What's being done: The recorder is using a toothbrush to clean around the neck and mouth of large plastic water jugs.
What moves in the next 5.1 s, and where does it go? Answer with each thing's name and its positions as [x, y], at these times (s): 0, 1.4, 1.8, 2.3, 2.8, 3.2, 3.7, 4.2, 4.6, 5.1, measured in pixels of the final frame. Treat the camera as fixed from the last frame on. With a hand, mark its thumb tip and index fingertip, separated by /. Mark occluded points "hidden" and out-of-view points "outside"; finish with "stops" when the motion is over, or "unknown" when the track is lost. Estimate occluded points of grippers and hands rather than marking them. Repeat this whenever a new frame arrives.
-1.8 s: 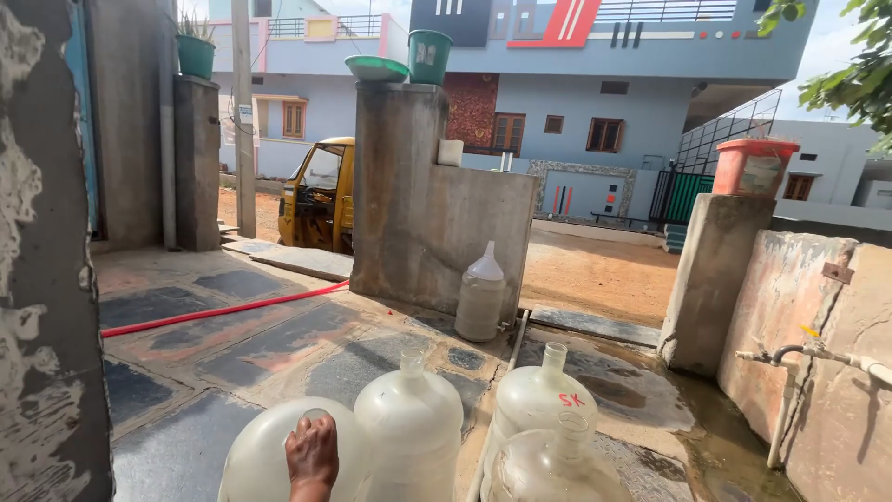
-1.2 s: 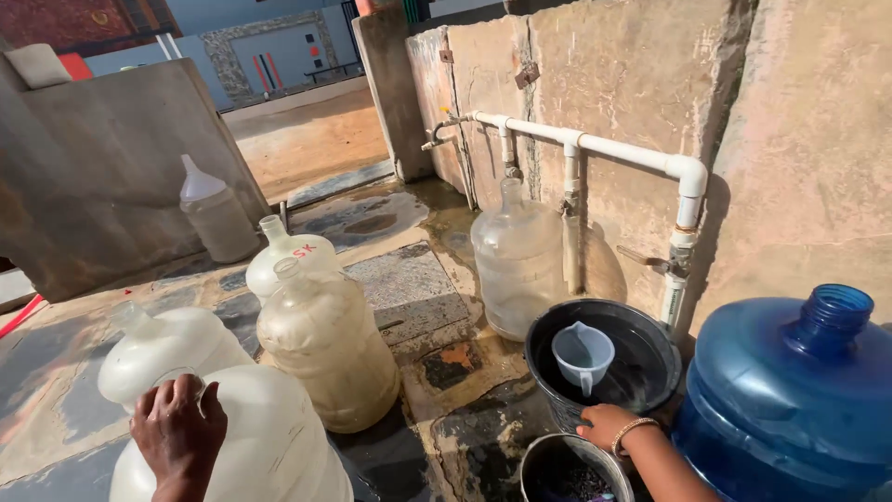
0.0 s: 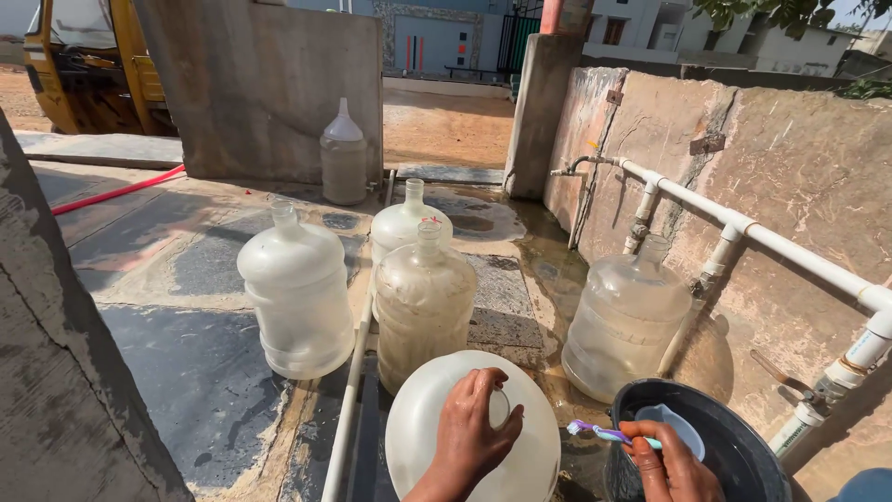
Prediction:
translucent white water jug with a black cross mark: [471, 432] [462, 417] [467, 457] [482, 462] [460, 421] [480, 429] [466, 447] [462, 443] [469, 430] [465, 430]
turquoise and purple toothbrush: [613, 435] [518, 431] [522, 418] [510, 414] [527, 424] [521, 468] [519, 480] [522, 450] [532, 465] [528, 470]
left hand: [512, 411]/[499, 381] [528, 425]/[521, 417] [528, 441]/[525, 408] [521, 442]/[514, 401] [528, 424]/[518, 391] [534, 464]/[529, 439] outside/[518, 469] [526, 484]/[508, 417] [525, 477]/[506, 413] [506, 467]/[498, 426]
right hand: [628, 442]/[624, 444] [520, 426]/[514, 427] [523, 414]/[516, 415] [507, 408]/[506, 408] [535, 416]/[526, 413] [516, 468]/[514, 458] [521, 482]/[519, 470] [514, 455]/[513, 441] [528, 458]/[522, 450] [533, 469]/[523, 448]

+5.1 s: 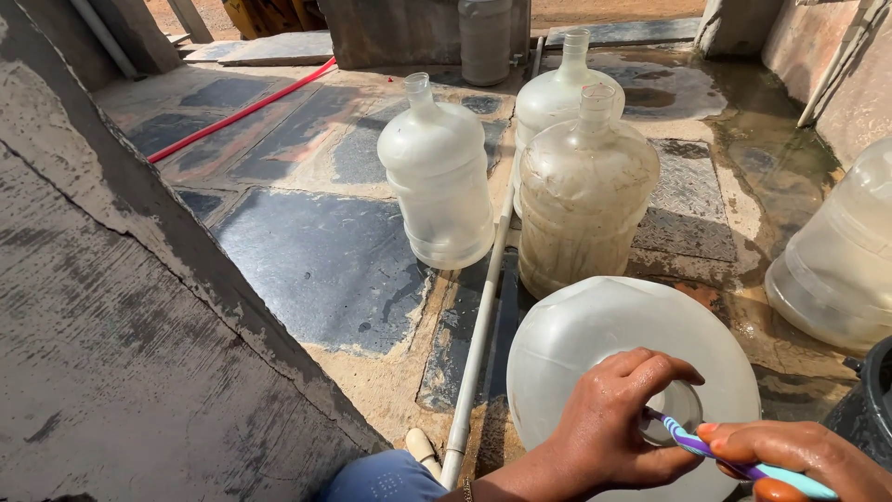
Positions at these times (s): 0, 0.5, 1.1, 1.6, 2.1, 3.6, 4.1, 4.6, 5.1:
translucent white water jug with a black cross mark: [631, 386] [645, 402] [654, 406] [648, 404] [648, 406] [627, 401] [621, 392] [618, 384] [666, 445]
turquoise and purple toothbrush: [725, 453] [687, 464] [671, 457] [678, 457] [714, 465] [691, 420] [710, 421] [703, 428] [692, 451]
left hand: [694, 448]/[684, 390] [698, 486]/[723, 420] [708, 480]/[704, 429] [695, 443]/[704, 403] [698, 467]/[711, 415] [711, 463]/[709, 381] [701, 445]/[706, 387] [704, 442]/[710, 390] [723, 468]/[732, 407]
right hand: [734, 456]/[717, 422] [672, 474]/[674, 440] [668, 468]/[678, 443] [673, 469]/[671, 431] [710, 472]/[705, 449] [675, 421]/[674, 399] [732, 427]/[711, 403] [701, 435]/[690, 409] [694, 463]/[693, 439]

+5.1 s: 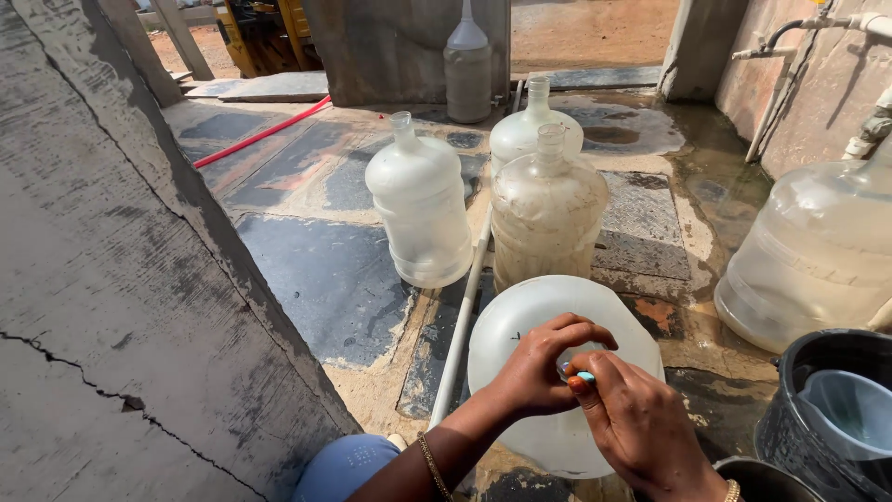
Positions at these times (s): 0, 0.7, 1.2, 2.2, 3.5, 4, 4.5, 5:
translucent white water jug with a black cross mark: [563, 374] [560, 399] [538, 372] [523, 373] [526, 351] [524, 350] [538, 355] [529, 362]
left hand: [601, 386]/[608, 342] [567, 389]/[583, 333] [586, 375]/[600, 326] [572, 398]/[590, 349] [576, 402]/[585, 350] [574, 387]/[579, 335] [564, 412]/[579, 328] [576, 405]/[580, 344]
right hand: [578, 381]/[581, 366] [571, 399]/[565, 375] [572, 371]/[573, 350] [583, 387]/[574, 351] [570, 387]/[569, 368] [589, 383]/[582, 363] [560, 387]/[566, 374] [564, 392]/[571, 375]

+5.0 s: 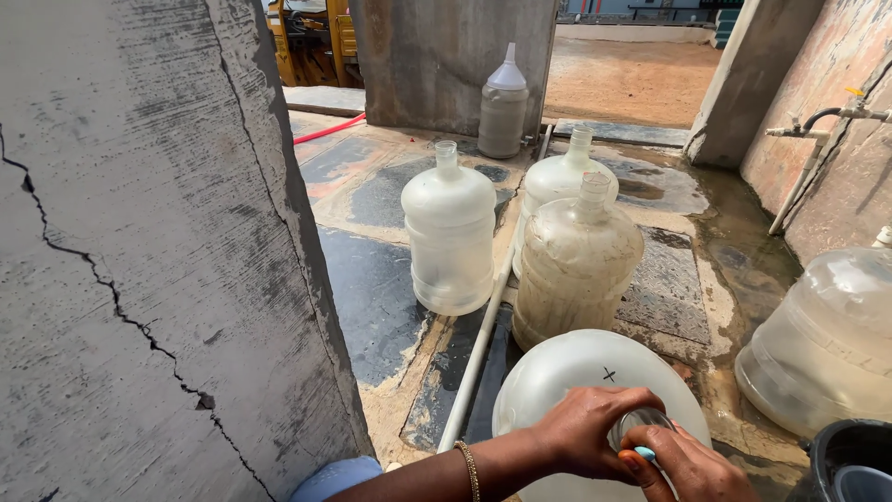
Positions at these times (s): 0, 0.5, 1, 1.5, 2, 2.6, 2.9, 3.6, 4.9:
turquoise and purple toothbrush: [643, 452] [639, 429] [663, 425] [657, 440] [662, 440] [665, 446] [658, 430] [659, 470] [681, 450]
left hand: [648, 473]/[654, 411] [661, 457]/[671, 431] [663, 467]/[647, 435] [660, 465]/[658, 424] [660, 468]/[657, 428] [654, 474]/[657, 437] [668, 458]/[666, 399] [667, 479]/[679, 443] [667, 468]/[665, 433]
right hand: [626, 457]/[633, 440] [629, 437]/[633, 412] [672, 410]/[664, 409] [662, 433]/[658, 424] [662, 438]/[656, 427] [663, 442]/[653, 431] [652, 440]/[650, 418] [638, 469]/[647, 457] [690, 450]/[675, 434]

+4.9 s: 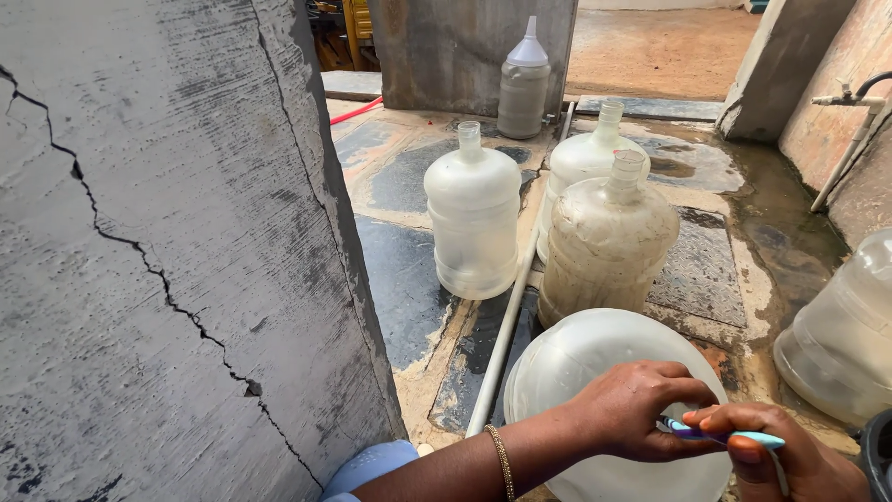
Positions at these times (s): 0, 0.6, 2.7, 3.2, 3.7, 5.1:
translucent white water jug with a black cross mark: [616, 406] [634, 414] [625, 390] [619, 400] [624, 403] [650, 398]
turquoise and purple toothbrush: [719, 434] [703, 431] [662, 402] [657, 418] [678, 408] [618, 381]
left hand: [705, 452]/[701, 416] [718, 455]/[712, 411] [700, 391]/[697, 394] [677, 428]/[694, 398] [683, 442]/[691, 415] [678, 397]/[675, 395]
right hand: [730, 434]/[712, 417] [696, 437]/[689, 424] outside [654, 439]/[647, 395] [688, 417]/[686, 397] unknown

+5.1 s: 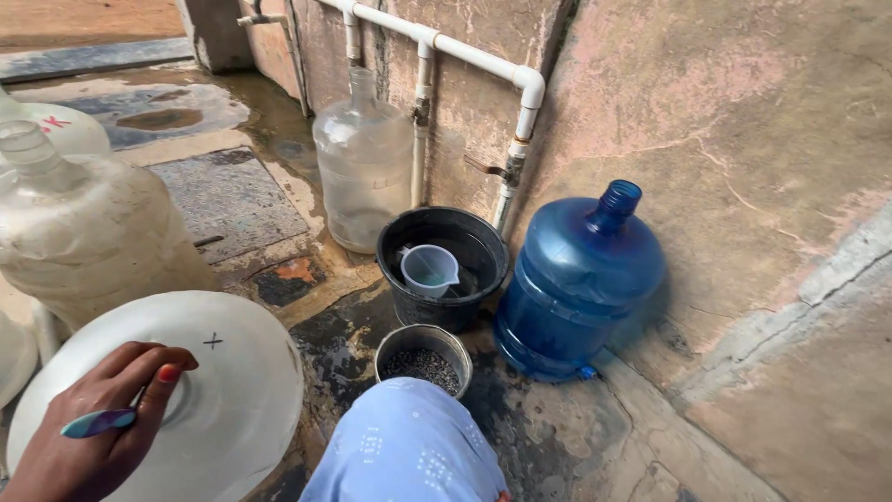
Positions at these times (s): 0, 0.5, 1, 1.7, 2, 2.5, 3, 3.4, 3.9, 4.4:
translucent white water jug with a black cross mark: [160, 400] [202, 390] [212, 405] [173, 407] [183, 414] [157, 402] [182, 394] [233, 373] [227, 369] [223, 371]
turquoise and purple toothbrush: [100, 421] [117, 425] [133, 429] [166, 427] [172, 406] [154, 433] [184, 433] [226, 393] hidden hidden
left hand: [184, 376]/[195, 370] [161, 352]/[176, 355] [192, 370]/[207, 364] [225, 414]/[237, 371] [242, 422]/[244, 381] [215, 405]/[222, 358] [222, 416]/[233, 362] [232, 412]/[253, 371] [197, 373]/[204, 376] [202, 388]/[204, 362]

